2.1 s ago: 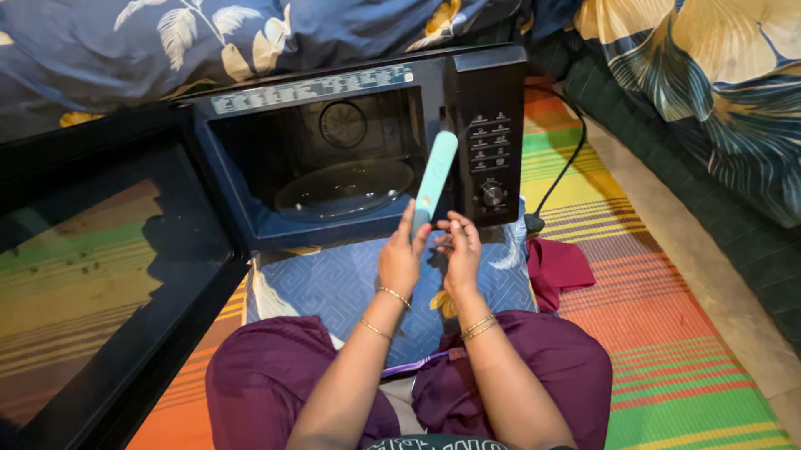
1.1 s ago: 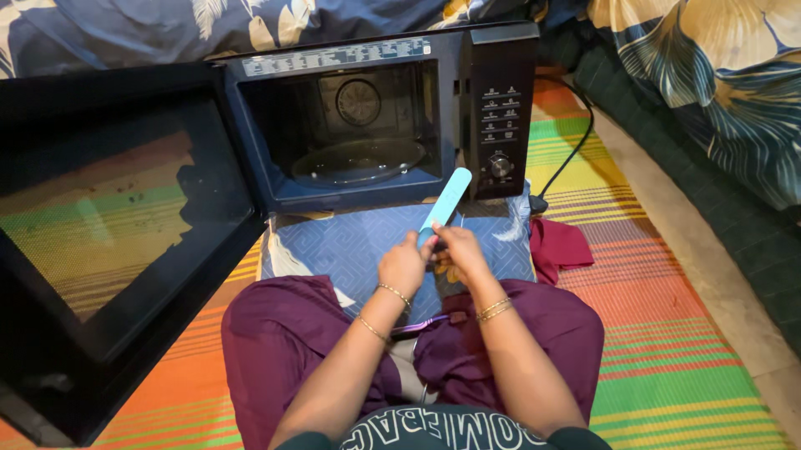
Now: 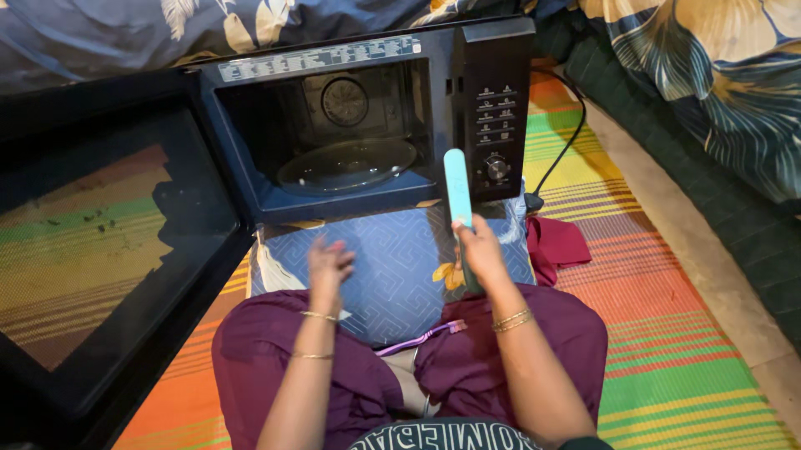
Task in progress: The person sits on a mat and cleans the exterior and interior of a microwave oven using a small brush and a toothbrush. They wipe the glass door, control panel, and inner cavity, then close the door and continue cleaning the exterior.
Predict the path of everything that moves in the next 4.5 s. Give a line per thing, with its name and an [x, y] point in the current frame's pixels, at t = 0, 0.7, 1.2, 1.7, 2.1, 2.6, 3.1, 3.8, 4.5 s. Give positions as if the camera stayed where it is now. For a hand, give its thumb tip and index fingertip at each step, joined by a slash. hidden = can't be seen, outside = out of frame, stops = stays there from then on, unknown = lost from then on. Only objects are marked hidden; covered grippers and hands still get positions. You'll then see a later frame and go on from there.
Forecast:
teal hand brush: [461, 210] [433, 215] [424, 221] [483, 255] [517, 203] [498, 191] [488, 191] [488, 183] [432, 195]
black floral microwave door: [94, 256] [84, 257] [104, 274] [285, 213] [320, 166] [323, 147] [321, 141] [306, 148] [314, 144]
left hand: [335, 252]/[323, 238] [225, 269]/[224, 268] [245, 275]/[244, 267] [321, 271]/[334, 259] [329, 248]/[360, 237] [334, 232]/[364, 218] [331, 232]/[367, 224] [325, 239]/[360, 229] [326, 233]/[368, 213]
right hand: [454, 224]/[455, 221] [433, 231]/[437, 230] [415, 252]/[417, 243] [481, 311]/[450, 303] [506, 235]/[470, 209] [477, 223]/[480, 230] [465, 222]/[468, 220] [464, 211]/[479, 203] [431, 223]/[448, 196]

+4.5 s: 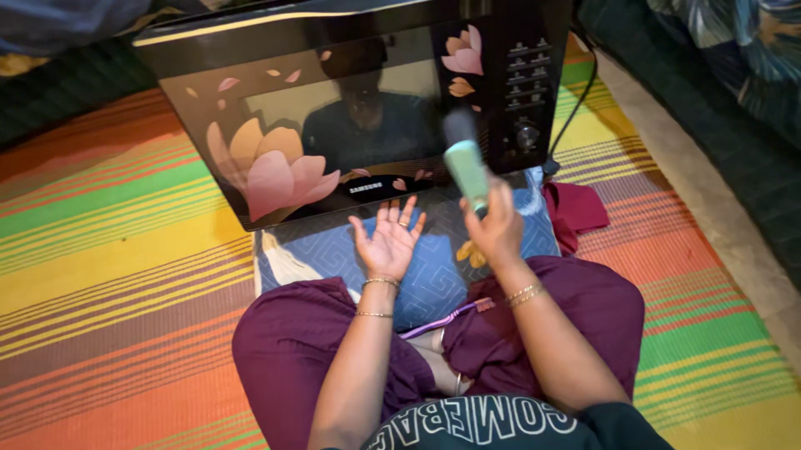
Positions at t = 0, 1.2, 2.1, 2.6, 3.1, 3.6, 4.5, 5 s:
teal hand brush: [468, 172] [425, 234] [377, 210] [324, 218] [212, 91] [221, 211] [369, 93] [525, 95]
left hand: [348, 216]/[392, 192] [402, 238]/[383, 218] [351, 211]/[355, 184] [313, 213]/[305, 195] [198, 183]/[184, 173] [175, 203]/[179, 193] [299, 189]/[246, 156] [295, 179]/[253, 152]
right hand: [467, 203]/[487, 173] [438, 244]/[425, 216] [390, 228]/[378, 201] [341, 237]/[331, 210] [248, 146]/[224, 89] [254, 238]/[226, 207] [372, 142]/[389, 112] [502, 130]/[536, 114]

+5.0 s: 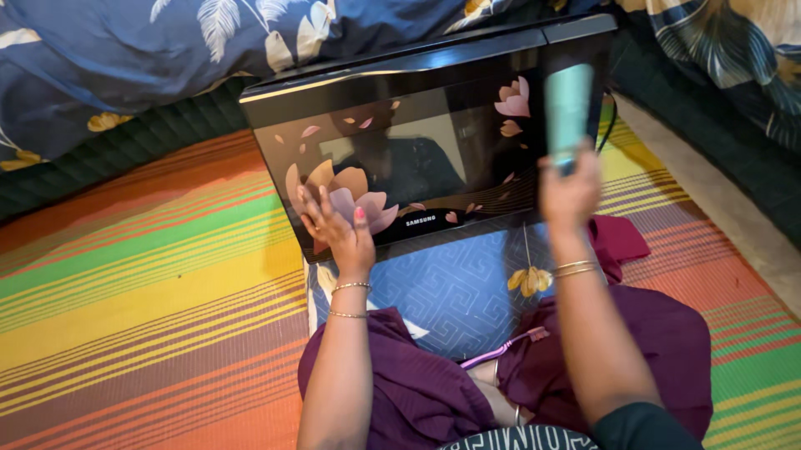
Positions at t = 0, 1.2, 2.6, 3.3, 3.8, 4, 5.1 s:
teal hand brush: [568, 125] [509, 213] [347, 276] [378, 182] [651, 104] [556, 132] [646, 120]
left hand: [360, 209]/[321, 187] [266, 235]/[259, 229] [244, 236]/[227, 219] [297, 227]/[273, 202] [423, 231]/[409, 196] [449, 243]/[443, 206] [432, 234]/[400, 205]
right hand: [548, 157]/[579, 141] [505, 243]/[519, 223] [363, 286]/[341, 261] [385, 213]/[382, 184] [613, 136]/[646, 119] [565, 167]/[575, 137] [613, 153]/[632, 143]

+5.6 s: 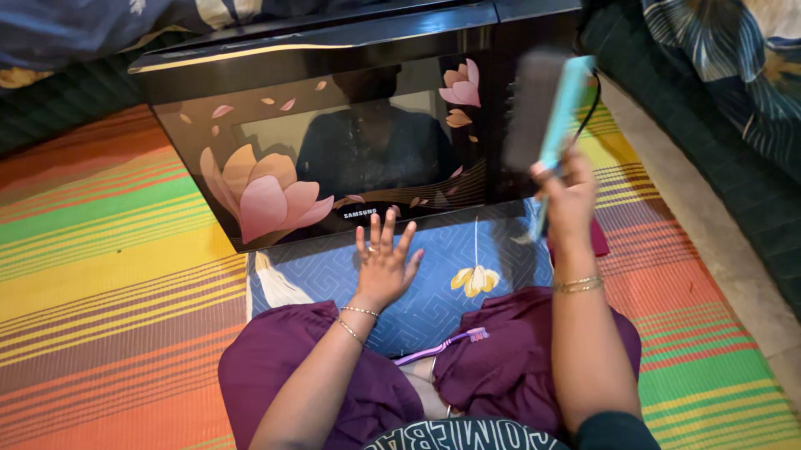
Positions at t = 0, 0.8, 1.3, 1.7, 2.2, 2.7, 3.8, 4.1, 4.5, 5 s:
teal hand brush: [554, 129] [543, 130] [426, 171] [571, 123] [505, 145] [614, 125] [576, 147] [469, 178] [251, 142] [262, 260]
left hand: [420, 254]/[412, 223] [414, 249]/[406, 213] [409, 244]/[397, 207] [418, 245]/[405, 209] [411, 245]/[401, 208] [412, 247]/[402, 209] [182, 232]/[114, 281] [181, 241]/[126, 266] [116, 280]/[119, 254] [99, 259]/[31, 257]
right hand: [536, 170]/[558, 142] [522, 166]/[542, 143] [441, 209]/[453, 176] [554, 161]/[569, 135] [488, 188]/[522, 145] [576, 156]/[600, 136] [529, 177]/[573, 162] [476, 194]/[489, 177] [295, 153]/[263, 130] [289, 273]/[255, 248]

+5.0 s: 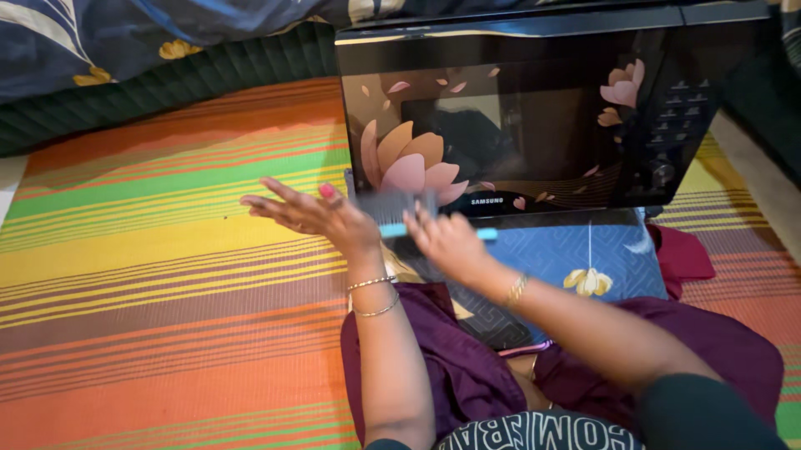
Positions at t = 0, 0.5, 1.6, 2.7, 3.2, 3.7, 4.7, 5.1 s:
teal hand brush: [411, 222] [419, 198] [687, 119] [642, 133] [690, 131] [713, 129] [754, 125] [685, 131]
left hand: [323, 192]/[261, 183] [401, 190]/[340, 165] [548, 229]/[535, 188] [538, 230]/[531, 192] [547, 225]/[541, 189] [545, 228]/[541, 192] stops
right hand: [432, 238]/[408, 210] [446, 223]/[433, 189] [656, 151]/[689, 131] [631, 166]/[678, 127] [659, 162]/[693, 134] [677, 158]/[711, 140] [714, 149]/[738, 135] [668, 162]/[677, 143]

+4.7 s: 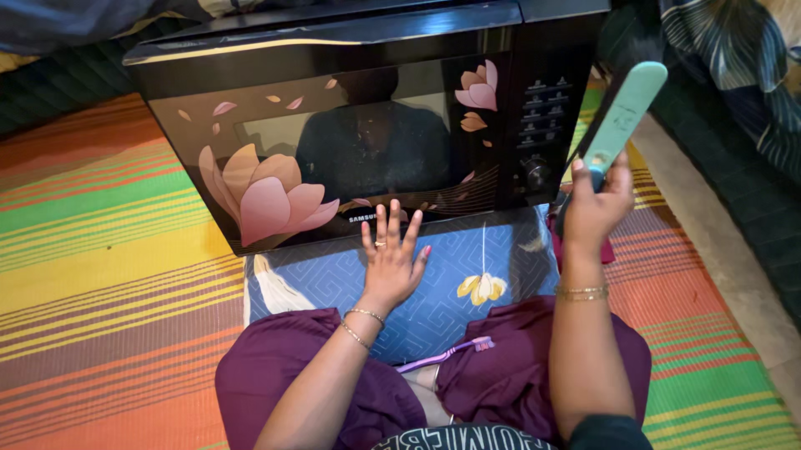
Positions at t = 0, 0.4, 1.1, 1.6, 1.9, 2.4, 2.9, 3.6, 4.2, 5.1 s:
teal hand brush: [611, 131] [549, 139] [432, 186] [634, 129] [522, 139] [375, 244] [480, 158] [518, 141] [449, 202] [387, 241]
left hand: [428, 249]/[417, 211] [427, 250]/[418, 212] [423, 250]/[408, 210] [436, 257]/[441, 247] [411, 235]/[419, 236] [360, 237]/[388, 227] [357, 229]/[401, 220] [355, 233]/[399, 222] [357, 232]/[398, 218] [354, 245]/[358, 228]
right hand: [576, 158]/[599, 142] [535, 174]/[544, 151] [446, 214]/[454, 182] [593, 158]/[624, 143] [512, 174]/[543, 151] [395, 264]/[395, 231] [475, 194]/[506, 170] [505, 179]/[522, 158] [470, 222]/[472, 191] [394, 254]/[385, 224]

